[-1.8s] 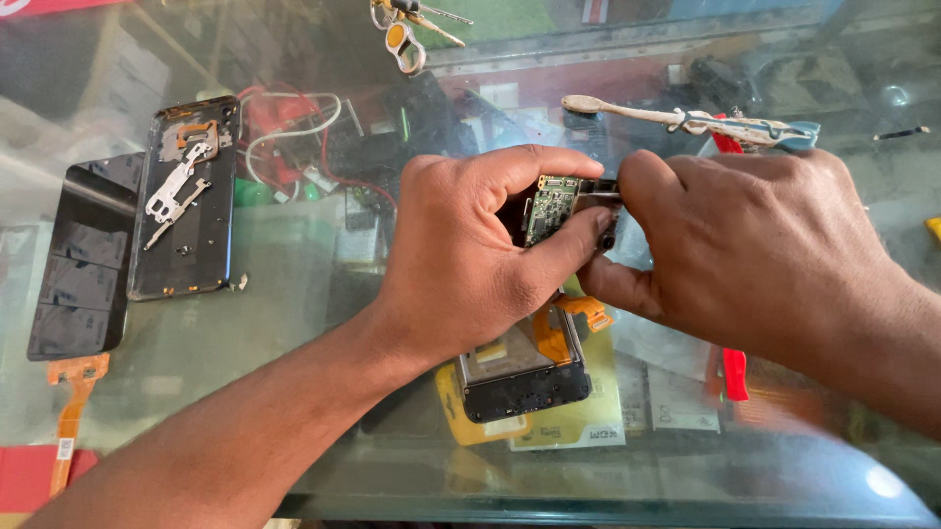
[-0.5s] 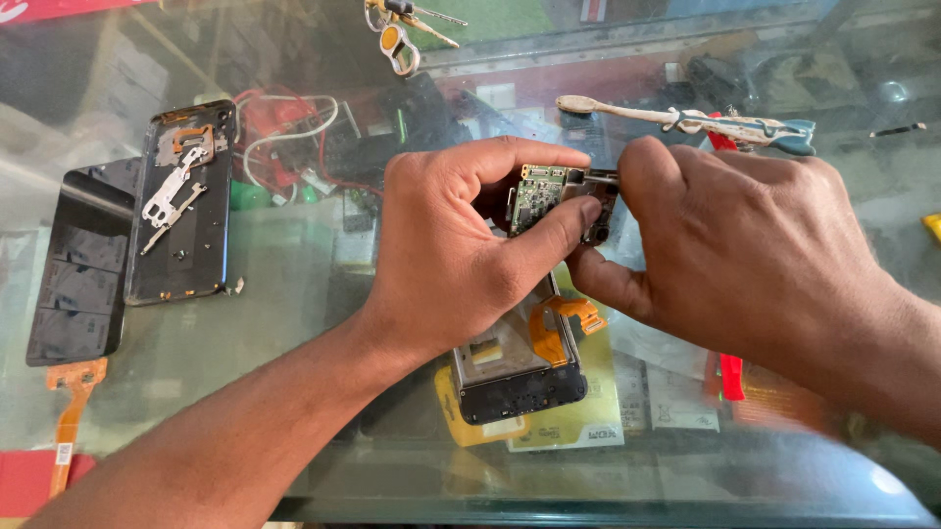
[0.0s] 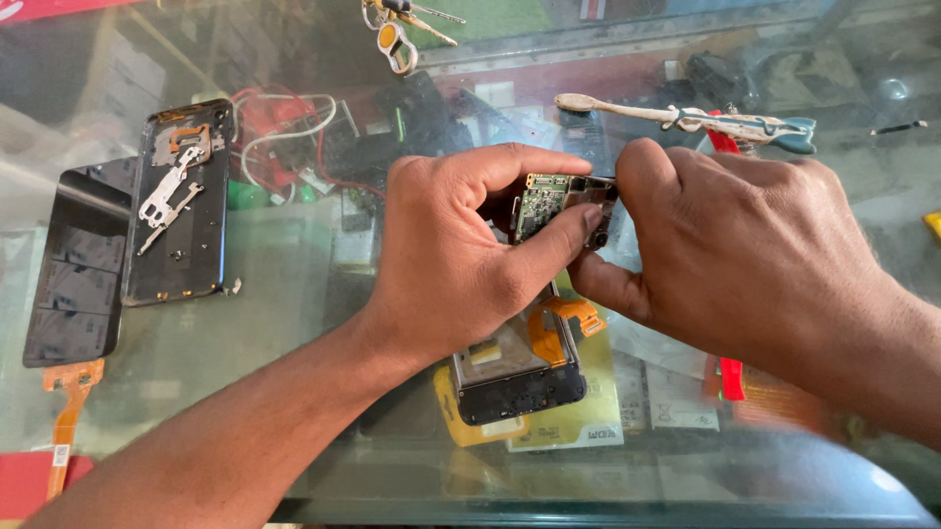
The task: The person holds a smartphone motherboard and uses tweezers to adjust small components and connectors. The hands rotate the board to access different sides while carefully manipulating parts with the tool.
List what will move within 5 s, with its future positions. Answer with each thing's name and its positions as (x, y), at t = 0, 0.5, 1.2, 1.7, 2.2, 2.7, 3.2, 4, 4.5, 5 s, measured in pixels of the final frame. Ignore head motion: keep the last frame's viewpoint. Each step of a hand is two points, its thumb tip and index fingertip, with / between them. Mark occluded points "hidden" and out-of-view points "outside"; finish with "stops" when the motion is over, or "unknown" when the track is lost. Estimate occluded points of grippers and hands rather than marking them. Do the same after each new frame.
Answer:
smartphone motherboard: (565, 207) (566, 207) (546, 162) (546, 166) (550, 161) (547, 152) (572, 179) stops
metal tweezers: hidden hidden hidden hidden (644, 108) (764, 121) (775, 143) (769, 108) (764, 106) (759, 103)
left hand: (586, 212)/(583, 173) (585, 212)/(582, 174) (561, 172)/(576, 139) (563, 177)/(565, 139) (557, 191)/(530, 102) (546, 194)/(546, 62) (570, 223)/(592, 90) (571, 201)/(568, 163) (570, 196)/(573, 151) (572, 197)/(579, 149)
right hand: (586, 253)/(677, 206) (588, 261)/(674, 209) (630, 167)/(640, 157) (622, 152)/(619, 129) (647, 134)/(645, 96) (751, 69)/(751, 30) (660, 164)/(624, 143) (631, 145)/(633, 131) stops

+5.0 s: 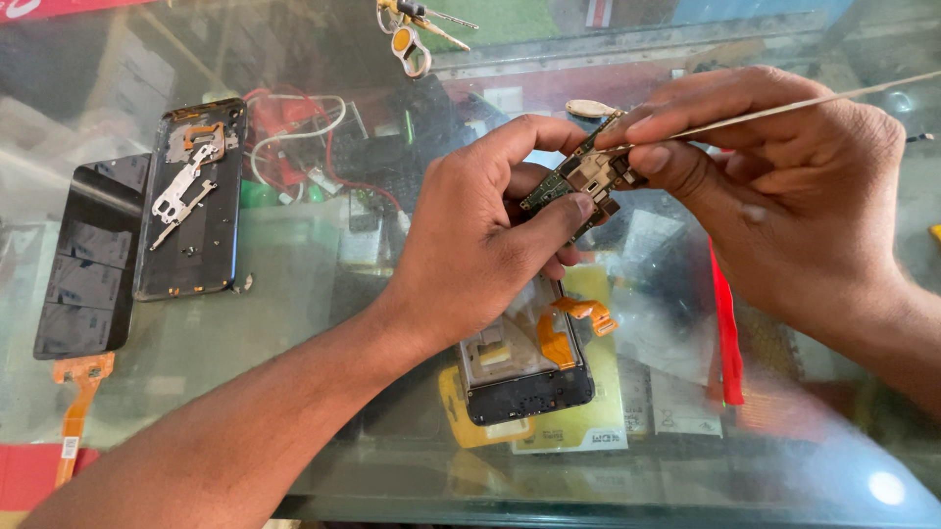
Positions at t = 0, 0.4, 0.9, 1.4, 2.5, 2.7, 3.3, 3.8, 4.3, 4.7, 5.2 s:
smartphone motherboard: (584, 176) (583, 176) (586, 180) (586, 179) (578, 194) (578, 198) (578, 180) stops
metal tweezers: (772, 112) (769, 109) (767, 108) (767, 109) (739, 97) (739, 93) (754, 92) (759, 90) (752, 103) stops
right hand: (647, 146)/(643, 134) (650, 143)/(646, 131) (657, 141)/(656, 127) (656, 140)/(656, 130) (627, 142)/(625, 143) (625, 153)/(623, 149) (646, 132)/(650, 117) (644, 134)/(646, 122) (640, 143)/(637, 128) (641, 144)/(639, 133) (637, 149)/(635, 138)

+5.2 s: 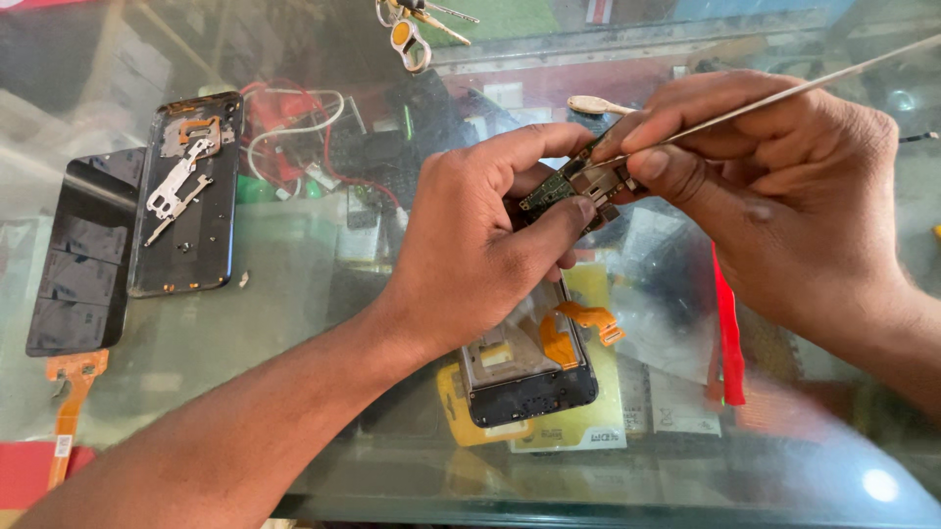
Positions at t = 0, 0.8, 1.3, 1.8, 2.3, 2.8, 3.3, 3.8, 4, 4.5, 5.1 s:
smartphone motherboard: (585, 184) (606, 161) (601, 165) (599, 168) (593, 199) (594, 222) (606, 193) (596, 203) (598, 204) (600, 205) (597, 189)
metal tweezers: (767, 100) (824, 166) (816, 176) (818, 185) (791, 240) (777, 240) (803, 229) (795, 257) (805, 247) (811, 247) (789, 260)
left hand: (583, 202)/(603, 152) (555, 152)/(586, 117) (545, 156)/(579, 138) (558, 154)/(570, 137) (557, 196)/(563, 167) (566, 219)/(558, 192) (569, 187)/(582, 164) (566, 198)/(568, 171) (565, 201)/(569, 165) (574, 203)/(566, 171) (573, 186)/(618, 178)
right hand: (648, 148)/(646, 138) (664, 148)/(680, 104) (660, 150)/(684, 108) (656, 153)/(680, 111) (636, 192)/(653, 164) (624, 203)/(659, 182) (646, 169)/(692, 147) (629, 211)/(686, 187) (630, 197)/(697, 183) (633, 182)/(708, 168) (658, 191)/(721, 180)

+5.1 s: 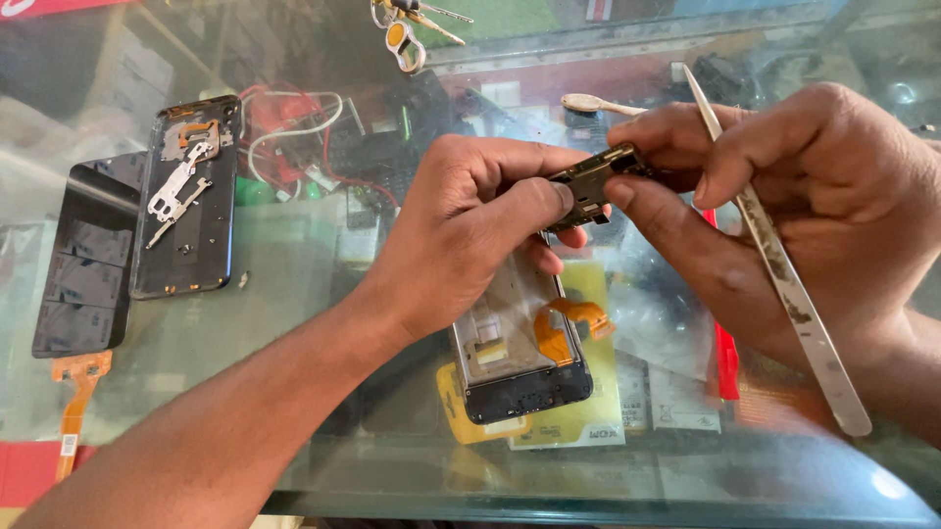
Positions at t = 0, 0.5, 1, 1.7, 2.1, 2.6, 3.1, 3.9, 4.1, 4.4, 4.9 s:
smartphone motherboard: (585, 185) (580, 189) (580, 189) (579, 187) (581, 179) (579, 182) (581, 165) (571, 172) (574, 179) (573, 189) (577, 194)
metal tweezers: (773, 253) (758, 267) (756, 268) (758, 266) (767, 256) (758, 263) (783, 214) (784, 226) (771, 238) (770, 254) (774, 261)
left hand: (561, 182)/(607, 174) (554, 184)/(601, 182) (548, 191)/(596, 179) (548, 185)/(594, 185) (550, 188)/(600, 165) (546, 181)/(589, 184) (578, 197)/(601, 154) (569, 195)/(584, 171) (570, 204)/(599, 176) (575, 214)/(603, 183) (575, 222)/(602, 191)
right hand: (645, 186)/(705, 174) (635, 211)/(683, 196) (629, 205)/(679, 194) (628, 202)/(677, 196) (640, 188)/(686, 185) (625, 189)/(677, 198) (640, 153)/(696, 150) (656, 169)/(663, 138) (635, 194)/(637, 165) (629, 197)/(636, 162) (627, 202)/(638, 174)

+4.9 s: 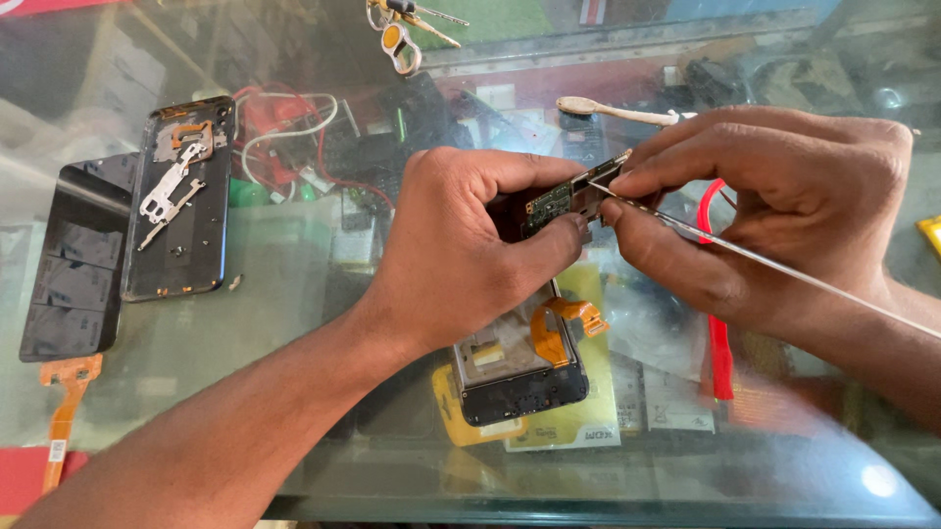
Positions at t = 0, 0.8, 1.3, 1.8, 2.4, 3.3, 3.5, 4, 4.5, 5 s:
smartphone motherboard: (573, 195) (574, 200) (573, 212) (568, 240) (565, 237) (575, 171) (578, 169) (575, 167) (576, 174) (575, 177)
metal tweezers: (767, 262) (767, 262) (767, 276) (763, 283) (754, 248) (787, 187) (779, 183) (757, 188) (750, 177) (748, 177)
left hand: (571, 224)/(598, 192) (569, 226)/(597, 198) (578, 237)/(604, 206) (585, 255)/(571, 250) (585, 257)/(573, 242) (580, 200)/(590, 173) (577, 201)/(588, 170) (571, 192)/(588, 155) (572, 198)/(587, 166) (571, 199)/(587, 170)
right hand: (623, 204)/(633, 175) (616, 197)/(625, 170) (615, 207)/(621, 177) (613, 215)/(618, 192) (613, 201)/(613, 185) (667, 153)/(673, 135) (652, 159)/(667, 133) (630, 173)/(622, 156) (627, 167)/(628, 155) (630, 166)/(631, 158)

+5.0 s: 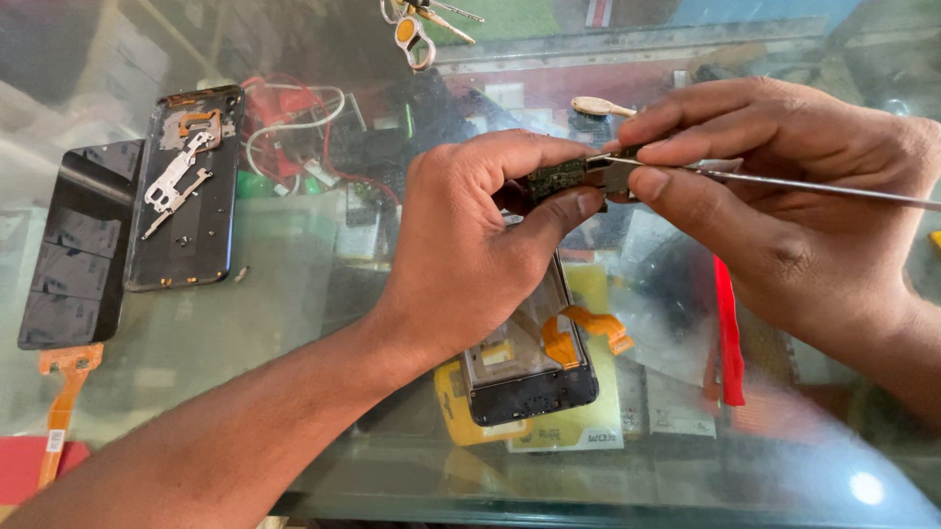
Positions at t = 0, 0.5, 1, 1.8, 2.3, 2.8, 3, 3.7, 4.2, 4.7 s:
smartphone motherboard: (594, 176) (594, 180) (590, 201) (619, 240) (616, 227) (606, 240) (600, 246) (587, 230) stops
metal tweezers: (775, 181) (774, 179) (770, 173) (801, 139) (765, 148) (812, 98) (779, 179) (728, 215) (709, 244) (711, 234)
phone frame with orange flex cable: hidden hidden hidden (502, 314) (477, 335) stops
left hand: (589, 198)/(607, 169) (588, 200)/(608, 172) (592, 217)/(599, 202) (509, 240)/(527, 230) (557, 239)/(585, 201) (565, 258)/(582, 233) (564, 262)/(580, 228) (575, 293)/(555, 221) (582, 300)/(560, 213) (582, 302)/(563, 205)
right hand: (652, 166)/(654, 158) (642, 168)/(643, 156) (637, 173)/(632, 164) (636, 201)/(626, 182) (636, 183)/(629, 160) (709, 99)/(681, 80) (664, 177)/(650, 172) (641, 222)/(632, 202) (619, 244)/(615, 225) (621, 245)/(621, 234)

